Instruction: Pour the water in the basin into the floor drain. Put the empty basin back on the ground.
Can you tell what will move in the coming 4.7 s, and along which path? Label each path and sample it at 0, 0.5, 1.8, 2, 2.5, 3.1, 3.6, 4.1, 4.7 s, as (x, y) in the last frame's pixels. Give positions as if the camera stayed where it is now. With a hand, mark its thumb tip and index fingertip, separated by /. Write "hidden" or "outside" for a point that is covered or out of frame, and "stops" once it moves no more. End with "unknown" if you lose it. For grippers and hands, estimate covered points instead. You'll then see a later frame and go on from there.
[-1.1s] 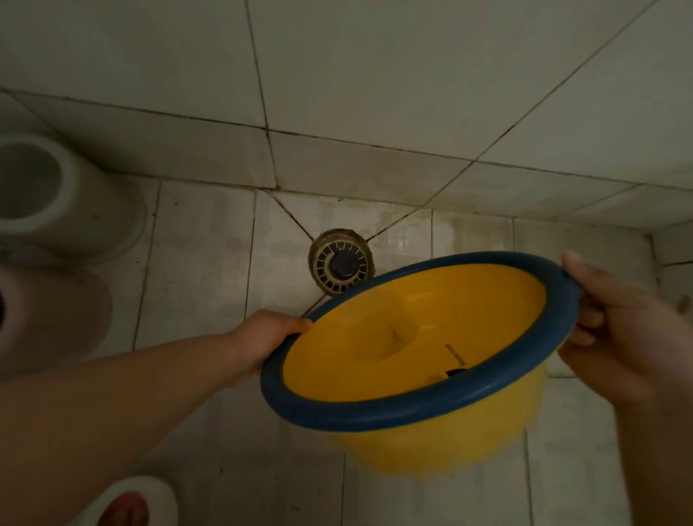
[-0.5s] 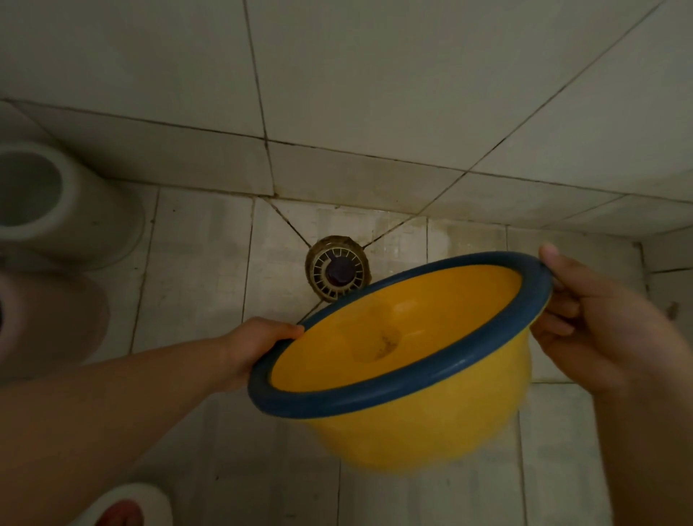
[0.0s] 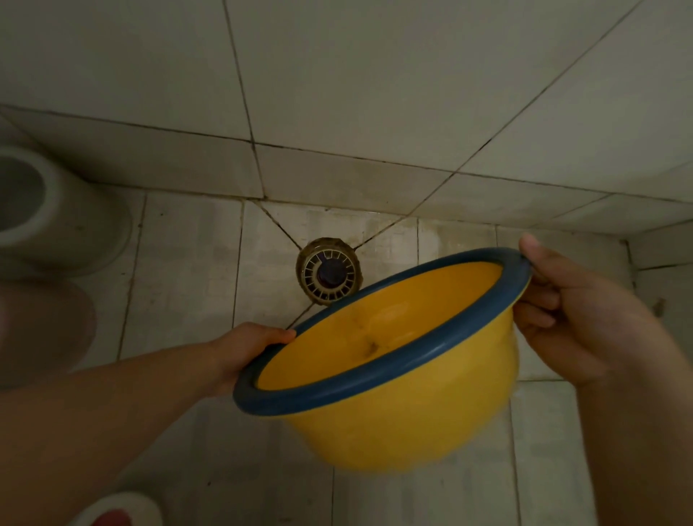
yellow basin with blue rim: (390, 358) (387, 353) (385, 335) (384, 335) (414, 336) (439, 337) (515, 348) (563, 313) (544, 319)
left hand: (298, 334)/(301, 353) (301, 336)/(304, 357) (304, 323)/(310, 344) (297, 318)/(308, 338) (304, 300)/(312, 295) (328, 290)/(335, 276) (406, 290)/(416, 283) (479, 271)/(478, 263) (482, 284)/(466, 270)
right hand: (521, 238)/(534, 264) (521, 227)/(526, 252) (510, 208)/(530, 227) (509, 231)/(530, 248) (535, 276)/(504, 258) (570, 306)/(544, 280) (671, 337)/(636, 322) (661, 399)/(658, 372) (615, 402)/(616, 375)

